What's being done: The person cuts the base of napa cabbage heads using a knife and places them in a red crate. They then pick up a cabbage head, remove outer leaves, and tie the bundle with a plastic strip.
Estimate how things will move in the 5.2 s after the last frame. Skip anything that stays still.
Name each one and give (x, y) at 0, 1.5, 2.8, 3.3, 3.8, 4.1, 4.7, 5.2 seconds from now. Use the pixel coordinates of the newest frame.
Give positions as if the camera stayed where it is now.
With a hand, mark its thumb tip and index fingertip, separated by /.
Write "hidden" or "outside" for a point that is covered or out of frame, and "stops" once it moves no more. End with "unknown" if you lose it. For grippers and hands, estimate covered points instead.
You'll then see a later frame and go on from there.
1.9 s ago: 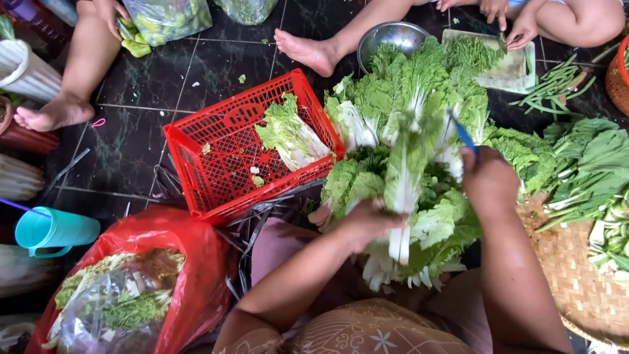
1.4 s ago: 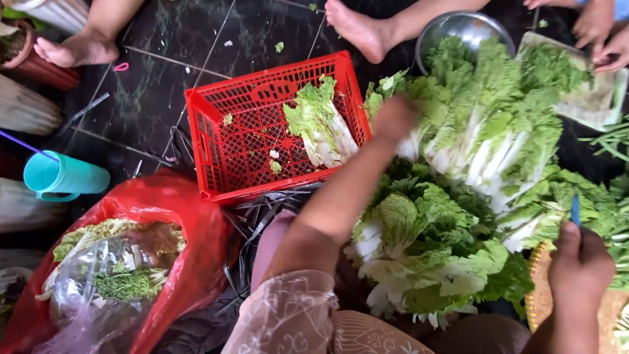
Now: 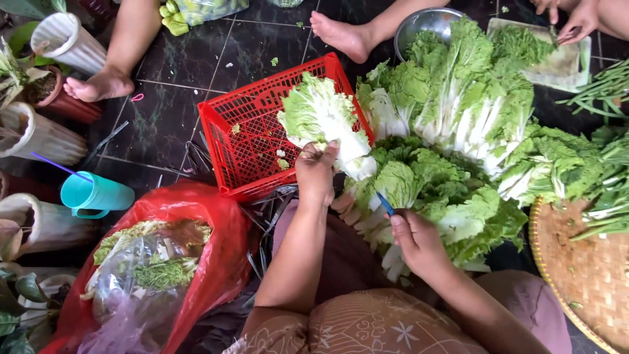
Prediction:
blue-handled knife: (385, 204) (404, 211) hidden (537, 130) (545, 148) (520, 141) (436, 176) (413, 200)
broad napa cabbage leaf: (329, 123) (376, 155) (422, 207) (460, 89) (452, 78) stops
pale napa cabbage leaf: (300, 133) (300, 133) (300, 133) (300, 133) (300, 133) (297, 122) (300, 93) (374, 115)
left hand: (332, 143)/(328, 155) (379, 183)/(372, 190) (427, 240)/(419, 232) (462, 131)/(426, 109) (319, 110)/(314, 102) (316, 139)/(295, 144) (305, 116)/(298, 114) (367, 149)/(358, 145)
right hand: (399, 217)/(389, 221) (415, 222)/(408, 227) (438, 190)/(445, 178) (541, 145)/(534, 157) (549, 164)/(535, 171) (523, 154)/(511, 175) (442, 194)/(433, 202) (427, 217)/(418, 215)

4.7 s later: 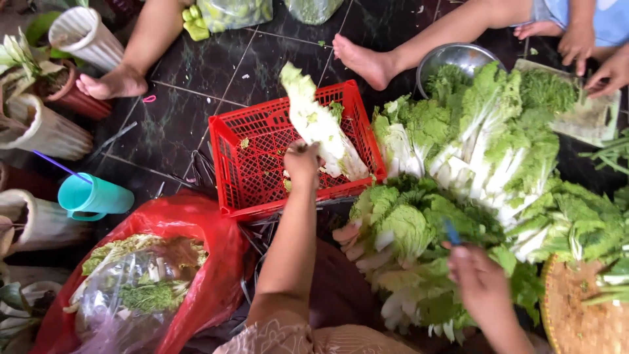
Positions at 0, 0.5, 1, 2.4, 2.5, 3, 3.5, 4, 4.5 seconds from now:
blue-handled knife: (452, 233) (425, 258) (438, 272) (467, 263) (470, 260) (523, 221) (567, 188) (583, 215) (547, 219)
pale napa cabbage leaf: (314, 120) (390, 157) (418, 193) (438, 202) (441, 201) (452, 226) (509, 118) (480, 124) (480, 124)
left hand: (317, 146)/(310, 143) (381, 197)/(371, 191) (409, 232)/(399, 228) (446, 273)/(441, 267) (447, 273)/(442, 268) (459, 272)/(453, 272) (523, 147)/(484, 131) (341, 142)/(336, 151) (330, 152)/(331, 156)
right hand: (458, 256)/(446, 260) (439, 280)/(429, 274) (447, 287)/(438, 278) (462, 272)/(468, 259) (468, 267)/(472, 254) (478, 245)/(481, 234) (571, 205)/(566, 211) (587, 233)/(565, 248) (551, 237)/(535, 255)

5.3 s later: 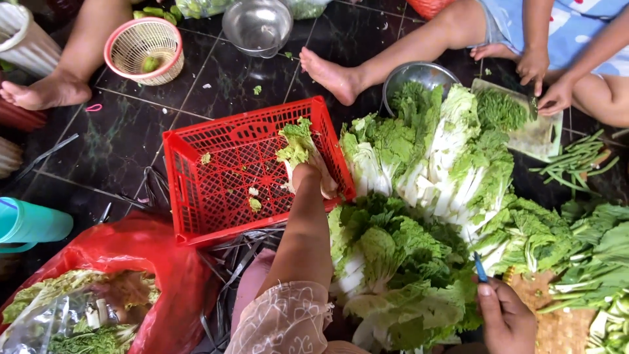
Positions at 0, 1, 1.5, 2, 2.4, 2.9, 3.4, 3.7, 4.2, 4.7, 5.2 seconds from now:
blue-handled knife: (480, 266) (440, 275) (430, 289) (382, 300) (397, 311) (410, 311) (423, 311) (486, 266) (536, 276) (505, 257) (442, 266)
long napa cabbage leaf: (305, 155) (305, 156) (291, 166) (325, 207) (349, 234) (388, 295) (388, 286) (421, 280) (437, 150) stops
white-stemmed napa cabbage leaf: hidden hidden hidden hidden hidden (309, 171) (309, 171) (309, 171) (309, 171) (307, 158) (305, 164)
left hand: (334, 192)/(310, 158) (328, 186)/(325, 188) (302, 180)/(295, 177) (348, 242)/(331, 238) (376, 283)/(361, 280) (409, 348)/(389, 340) outside/(408, 349) (453, 353)/(414, 329) (425, 136)/(418, 144) (317, 180)/(298, 178) (304, 168)/(300, 175)
right hand: (485, 289)/(474, 280) (447, 295)/(435, 289) (439, 310)/(426, 301) (395, 322)/(387, 314) (407, 331)/(400, 320) (420, 329)/(415, 316) (423, 323)/(430, 310) (479, 292)/(481, 287) (541, 296)/(526, 303) (508, 275)/(492, 286) (448, 288)/(435, 278)

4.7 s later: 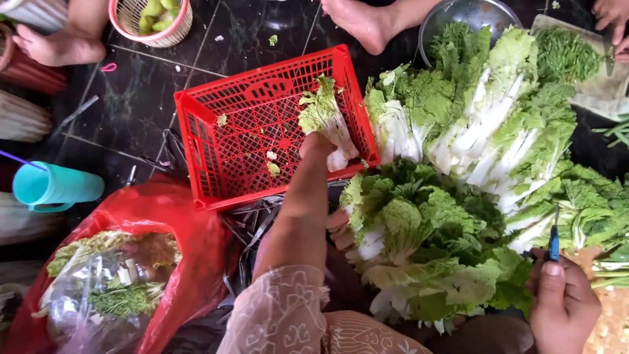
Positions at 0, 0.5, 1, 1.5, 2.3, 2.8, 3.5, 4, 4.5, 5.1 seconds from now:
blue-handled knife: (554, 241) (474, 247) (403, 264) (416, 280) (453, 280) (487, 238) (579, 247) (552, 234) (550, 242) (524, 240)
white-stemmed napa cabbage leaf: (326, 120) (323, 127) (362, 172) (400, 228) (421, 265) (430, 269) (480, 113) stops
small cabbage leaf scraps: hidden hidden (322, 130) (322, 130) (322, 130) (322, 130) (322, 130) (326, 119) (323, 116) (319, 116)
left hand: (338, 144)/(318, 141) (322, 132)/(318, 139) (362, 194)/(356, 196) (402, 260)/(389, 260) (436, 308)/(430, 299) (456, 329)/(441, 302) (469, 112)/(448, 121) (353, 140)/(338, 138) (336, 128)/(322, 109) (328, 147)/(310, 124)
right hand: (555, 262)/(533, 271) (480, 272)/(465, 258) (417, 288)/(406, 284) (424, 301)/(419, 294) (447, 287)/(461, 277) (482, 255)/(501, 247) (582, 269)/(573, 268) (554, 256)/(541, 257) (551, 262)/(546, 255) (525, 263)/(520, 255)

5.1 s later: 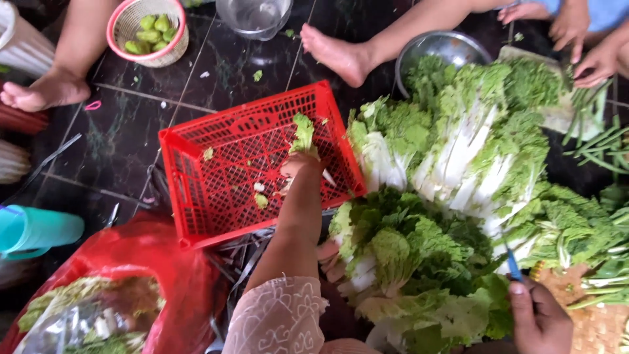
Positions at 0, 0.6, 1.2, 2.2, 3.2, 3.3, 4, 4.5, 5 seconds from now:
blue-handled knife: (513, 265) (530, 275) hidden (471, 268) outside outside (519, 169) (437, 330) (422, 319)
red plastic crate: (260, 165) (260, 165) (260, 165) (260, 165) (260, 165) (260, 165) (260, 165) (264, 167) (230, 142)
small cabbage leaf scraps: (305, 146) (294, 148) (131, 223) (100, 337) outside stops
curved napa cabbage leaf: hidden hidden hidden hidden (196, 284) (293, 279) (473, 135) (462, 144) (462, 144)
left hand: (315, 176)/(296, 154) (302, 161)/(303, 163) (167, 272)/(148, 253) (144, 334)/(120, 295) outside (274, 347)/(267, 344) (287, 282)/(294, 273) (267, 204)/(276, 210) (252, 208)/(249, 210)
right hand: (516, 289)/(510, 280) (533, 300)/(526, 301) (502, 270)/(496, 264) (479, 290)/(471, 281) outside/(406, 344) outside/(385, 352) (483, 185)/(501, 190) outside/(425, 342) (425, 350)/(416, 348)

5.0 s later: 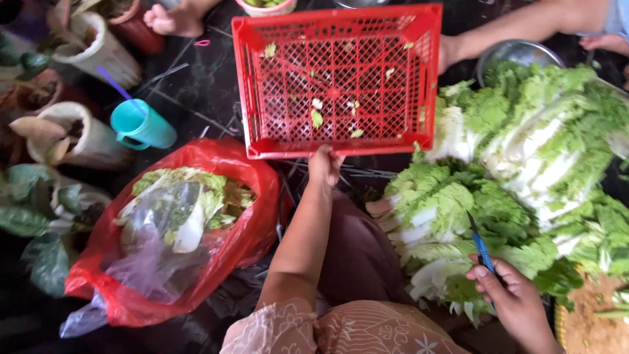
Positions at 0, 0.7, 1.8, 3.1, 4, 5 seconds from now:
blue-handled knife: (482, 249) (477, 262) (535, 281) (613, 316) outside (593, 353)
red plastic crate: (337, 83) (278, 38) (299, 82) stops
pile of napa cabbage leaves: (462, 236) (462, 236) (448, 233) (471, 245) stops
left hand: (331, 148)/(329, 148) (288, 96)/(282, 86) (437, 193)/(400, 198) (457, 228)/(422, 231) (384, 217)/(408, 221) (380, 226)/(402, 224)
right hand: (480, 271)/(469, 273) (475, 279)/(468, 264) (535, 278)/(514, 284) (595, 308)/(584, 309) outside outside

